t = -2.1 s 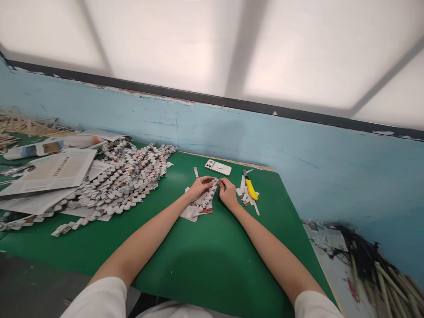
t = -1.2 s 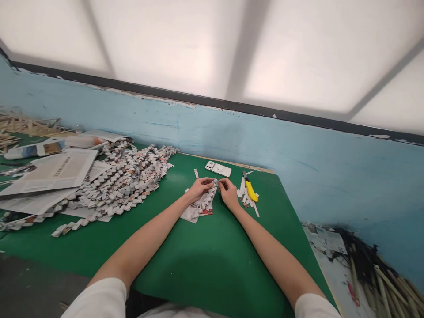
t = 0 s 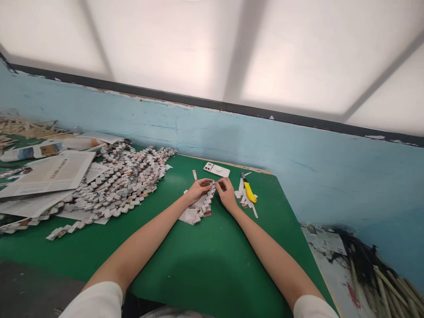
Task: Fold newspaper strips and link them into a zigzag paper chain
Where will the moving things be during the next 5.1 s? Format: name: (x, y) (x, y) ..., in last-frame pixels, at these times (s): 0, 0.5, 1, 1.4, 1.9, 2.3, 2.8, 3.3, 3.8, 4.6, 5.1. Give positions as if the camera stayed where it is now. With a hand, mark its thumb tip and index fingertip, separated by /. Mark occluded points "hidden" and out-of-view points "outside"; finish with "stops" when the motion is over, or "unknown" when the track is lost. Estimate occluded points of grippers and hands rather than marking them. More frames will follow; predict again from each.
short zigzag paper chain: (208, 200) (207, 201) (207, 202) (208, 202) (209, 204) (215, 209) (214, 209) (214, 209) (214, 208) stops

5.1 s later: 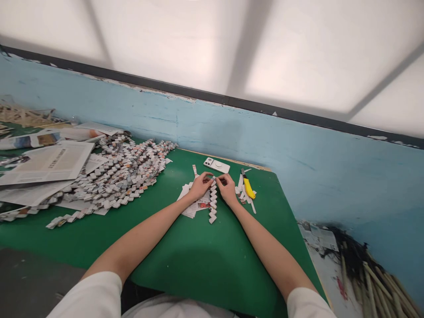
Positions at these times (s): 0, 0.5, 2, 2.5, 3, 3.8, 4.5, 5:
short zigzag paper chain: (213, 201) (211, 200) (205, 196) (206, 197) (205, 196) (205, 197) (202, 198) (200, 196)

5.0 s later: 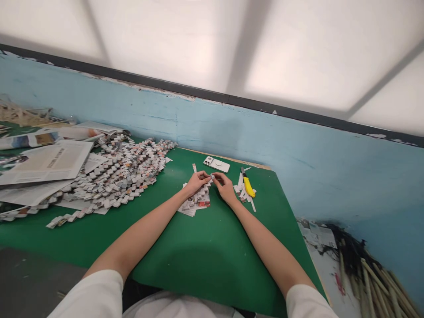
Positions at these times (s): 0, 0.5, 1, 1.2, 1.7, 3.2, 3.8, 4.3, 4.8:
right hand: (214, 178)/(212, 175) (215, 178)/(214, 176) (214, 178)/(213, 176) (214, 178)/(213, 176) (214, 178)/(213, 177) (214, 178)/(213, 176) (215, 178)/(213, 175) (214, 178)/(216, 186) (213, 178)/(217, 186)

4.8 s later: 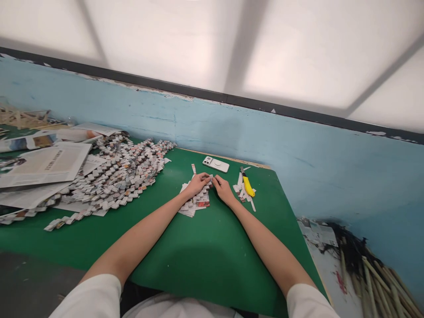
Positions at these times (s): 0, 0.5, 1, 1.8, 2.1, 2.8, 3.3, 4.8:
right hand: (213, 179)/(217, 186) (212, 180)/(213, 187) (211, 180)/(212, 188) (210, 184)/(209, 181) (211, 184)/(209, 180) (210, 183)/(210, 181) (210, 184)/(210, 182) (214, 179)/(213, 181)

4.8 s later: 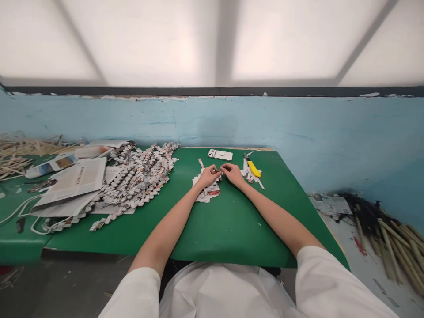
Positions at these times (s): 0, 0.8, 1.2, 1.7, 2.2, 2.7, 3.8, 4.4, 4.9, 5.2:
rectangular newspaper piece: hidden hidden hidden hidden (203, 173) (203, 172) (220, 164) (223, 159) (213, 158) (211, 158)
left hand: (224, 172)/(217, 173) (225, 175)/(219, 176) (221, 170)/(220, 174) (218, 169)/(220, 170) (221, 172)/(222, 167) (210, 168)/(214, 170) (198, 164)/(197, 158) (217, 166)/(218, 163) (210, 162)/(208, 162) (208, 162)/(207, 162)
right hand: (221, 168)/(221, 169) (221, 170)/(220, 169) (224, 166)/(223, 167) (223, 166)/(223, 166) (223, 167)/(223, 167) (223, 171)/(219, 168) (226, 168)/(222, 161) (226, 164)/(224, 167) (222, 160)/(222, 154) (219, 158)/(217, 153)

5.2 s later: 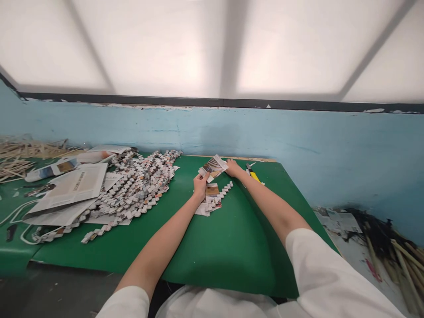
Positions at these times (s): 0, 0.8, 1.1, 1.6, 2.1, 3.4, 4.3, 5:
white smartphone: (224, 163) (234, 162) (233, 162) (235, 161) (235, 162) (226, 165) stops
rectangular newspaper piece: (213, 168) (212, 168) (211, 168) (212, 168) (212, 169) (212, 169) (217, 174) (220, 175)
right hand: (221, 168)/(219, 162) (233, 164)/(236, 159) (240, 160)/(233, 159) (240, 161)/(235, 159) (240, 162)/(233, 159) (236, 161)/(234, 159) (224, 172)/(224, 171) (229, 174)/(227, 174)

